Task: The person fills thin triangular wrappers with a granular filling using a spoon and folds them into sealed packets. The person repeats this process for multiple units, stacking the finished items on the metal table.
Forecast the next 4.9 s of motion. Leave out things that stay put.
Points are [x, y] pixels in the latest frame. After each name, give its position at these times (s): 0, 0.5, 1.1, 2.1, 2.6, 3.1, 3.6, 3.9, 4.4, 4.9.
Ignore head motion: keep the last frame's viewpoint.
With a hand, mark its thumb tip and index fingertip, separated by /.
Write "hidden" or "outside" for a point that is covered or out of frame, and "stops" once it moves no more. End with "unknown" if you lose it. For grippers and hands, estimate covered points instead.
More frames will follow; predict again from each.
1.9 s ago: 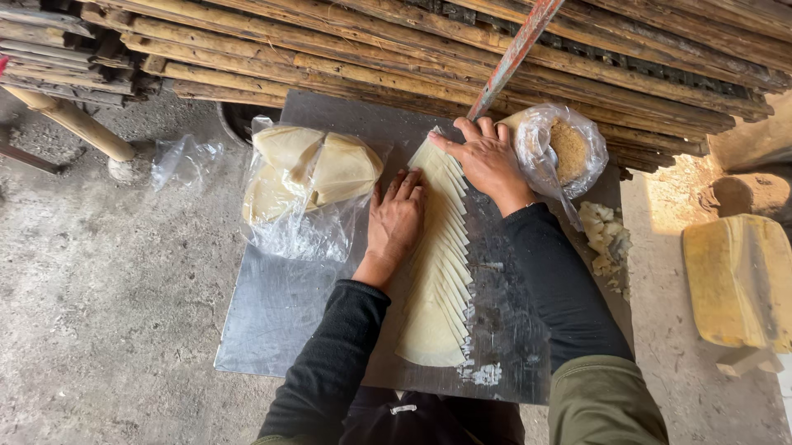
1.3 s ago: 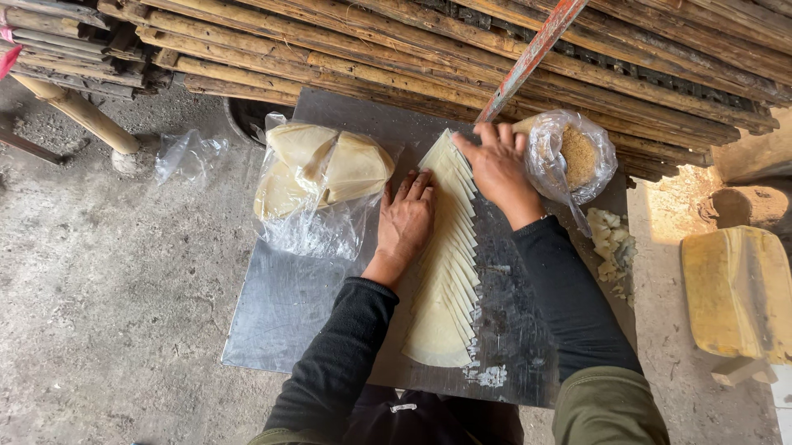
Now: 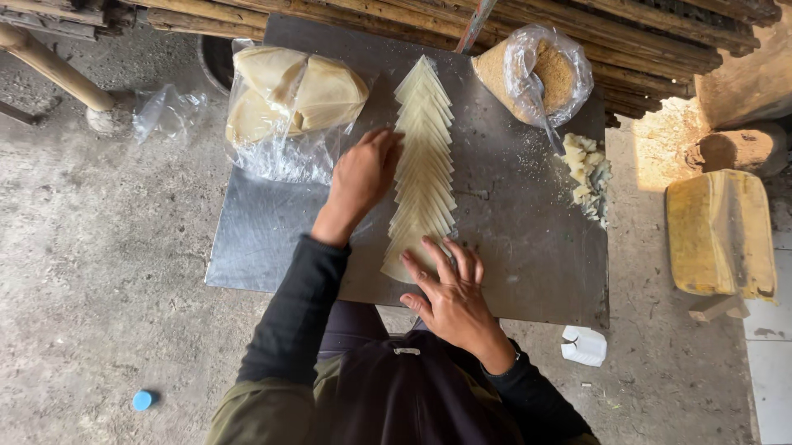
metal spoon: [546, 122] [546, 122] [546, 122] [554, 110] [567, 74] [554, 88] [580, 94] [508, 183] [442, 261] [438, 259]
left hand: [398, 148]/[399, 136] [388, 257]/[382, 217] [392, 251]/[379, 217] [377, 258]/[369, 250] [377, 256]/[370, 245] [378, 253]/[368, 243] [380, 250]/[371, 238] [378, 249]/[373, 239] [376, 252]/[373, 242] [378, 252]/[375, 245]
right hand: [404, 299]/[405, 257] [404, 300]/[406, 254] [416, 317]/[452, 284] [546, 117]/[566, 102] [568, 92]/[572, 79] [576, 90]/[566, 85] [618, 111]/[610, 103] [557, 194]/[548, 190] [473, 292]/[468, 279] [474, 297]/[471, 284]

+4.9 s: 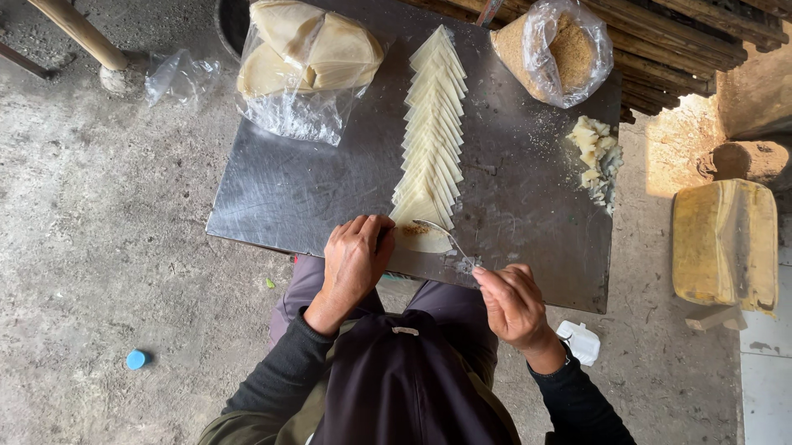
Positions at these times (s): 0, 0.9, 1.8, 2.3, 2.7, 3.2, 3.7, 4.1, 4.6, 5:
metal spoon: [452, 240] [578, 77] [584, 76] [588, 75] [604, 78] [569, 143] [468, 226] [462, 228] [550, 174] [581, 71]
right hand: [483, 284]/[481, 269] [596, 79]/[591, 77] [564, 75]/[565, 68] [606, 76]/[600, 75] [643, 81]/[630, 81] [622, 162]/[612, 161] [514, 245]/[505, 235] [509, 255]/[500, 246] [611, 196]/[605, 196] [586, 89]/[586, 75]

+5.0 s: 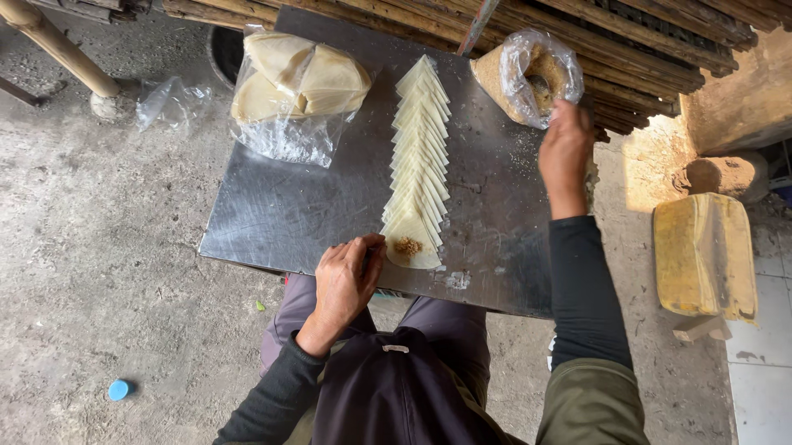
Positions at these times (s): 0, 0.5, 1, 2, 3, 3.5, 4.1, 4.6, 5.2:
metal spoon: [552, 99] [532, 121] stops
left hand: [382, 250]/[378, 242] [383, 258]/[387, 244] [388, 259]/[387, 245] [393, 260]/[396, 249] [398, 258]/[403, 243] [399, 265]/[402, 248] [396, 264]/[404, 250] [398, 256]/[395, 249] [400, 253]/[392, 246]
right hand: [558, 114]/[558, 101] [454, 269]/[460, 252] [434, 272]/[439, 256] [431, 265]/[438, 259] [416, 258]/[416, 243] [420, 267]/[413, 248] [419, 261]/[413, 250] [417, 258]/[417, 252] [413, 269]/[412, 255]

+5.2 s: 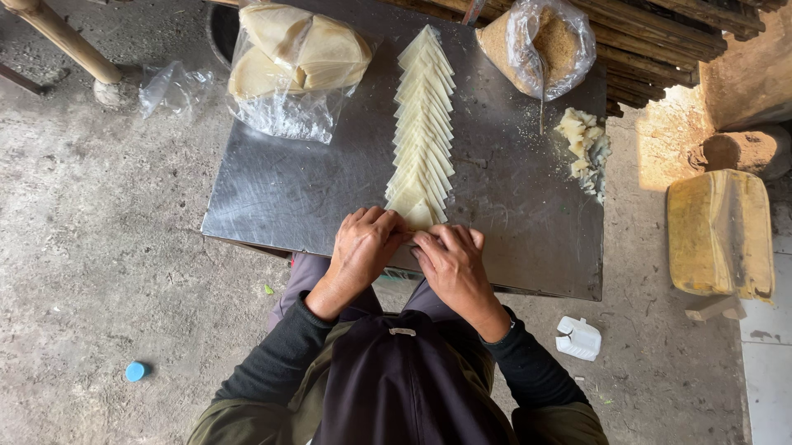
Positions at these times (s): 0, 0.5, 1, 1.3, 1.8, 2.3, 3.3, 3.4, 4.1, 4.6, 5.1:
thin triangular wrapper: [416, 221] [418, 225] [417, 223] [419, 227] [417, 223] [417, 224] [418, 219] [420, 218] [426, 196] [432, 191] [415, 318]
left hand: [406, 235]/[398, 228] [408, 241]/[405, 236] [407, 239]/[404, 233] [406, 237]/[404, 228] [408, 226]/[401, 220] [410, 228]/[404, 220] [412, 224]/[403, 217] [409, 220]/[403, 215] [406, 225]/[404, 191] [409, 225]/[402, 195] [401, 219]/[389, 200]
right hand: [419, 251]/[419, 237] [423, 242]/[423, 233] [416, 244]/[419, 237] [418, 248]/[424, 235] [423, 237]/[424, 224] [425, 234]/[425, 225] [427, 228]/[429, 220] [426, 228]/[427, 215] [424, 213]/[441, 171] [432, 196]/[439, 188] [424, 321]/[422, 312]

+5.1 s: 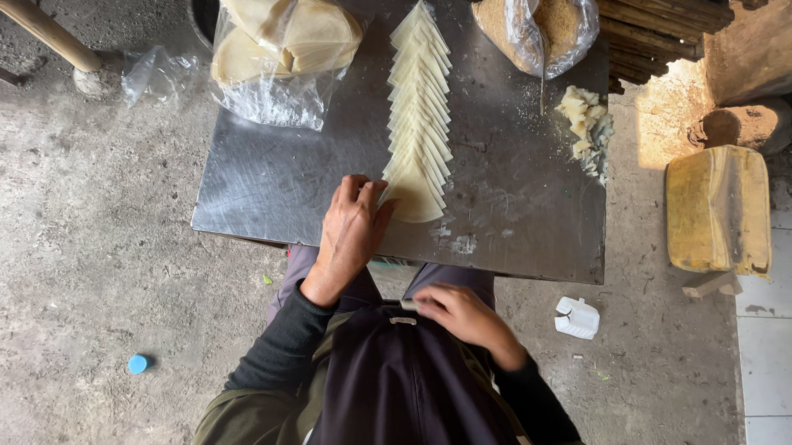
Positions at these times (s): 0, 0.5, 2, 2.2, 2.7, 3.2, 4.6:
metal spoon: [542, 73] [542, 73] [585, 51] [593, 53] [497, 156] [450, 202] [543, 77]
right hand: [420, 306]/[417, 297] [422, 319]/[413, 299] [605, 54]/[596, 51] [620, 62]/[615, 56] [537, 167]/[532, 160] [489, 223]/[480, 210] [530, 126]/[562, 90]

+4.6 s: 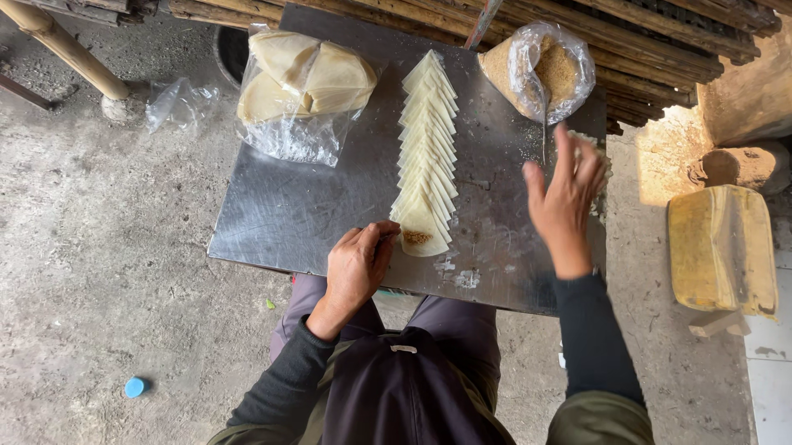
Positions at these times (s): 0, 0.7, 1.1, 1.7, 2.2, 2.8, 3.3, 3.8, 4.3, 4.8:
thin triangular wrapper: [420, 232] [418, 233] [416, 226] [415, 223] [416, 226] [417, 225] [414, 221] [415, 221] [414, 217] [416, 214]
left hand: [393, 238]/[393, 228] [399, 245]/[399, 236] [403, 246]/[407, 235] [407, 256]/[409, 235] [407, 248]/[406, 233] [408, 227]/[403, 217] [405, 231]/[400, 226] [410, 227]/[401, 220] [406, 221]/[397, 213] [406, 214]/[402, 207]
right hand: [531, 162]/[561, 131] [435, 255]/[434, 239] [429, 245]/[425, 234] [426, 247]/[419, 235] [427, 240]/[421, 228] [425, 230]/[425, 222] [420, 233]/[419, 224] [422, 230]/[421, 219] [421, 228]/[424, 216] [424, 223]/[422, 212]

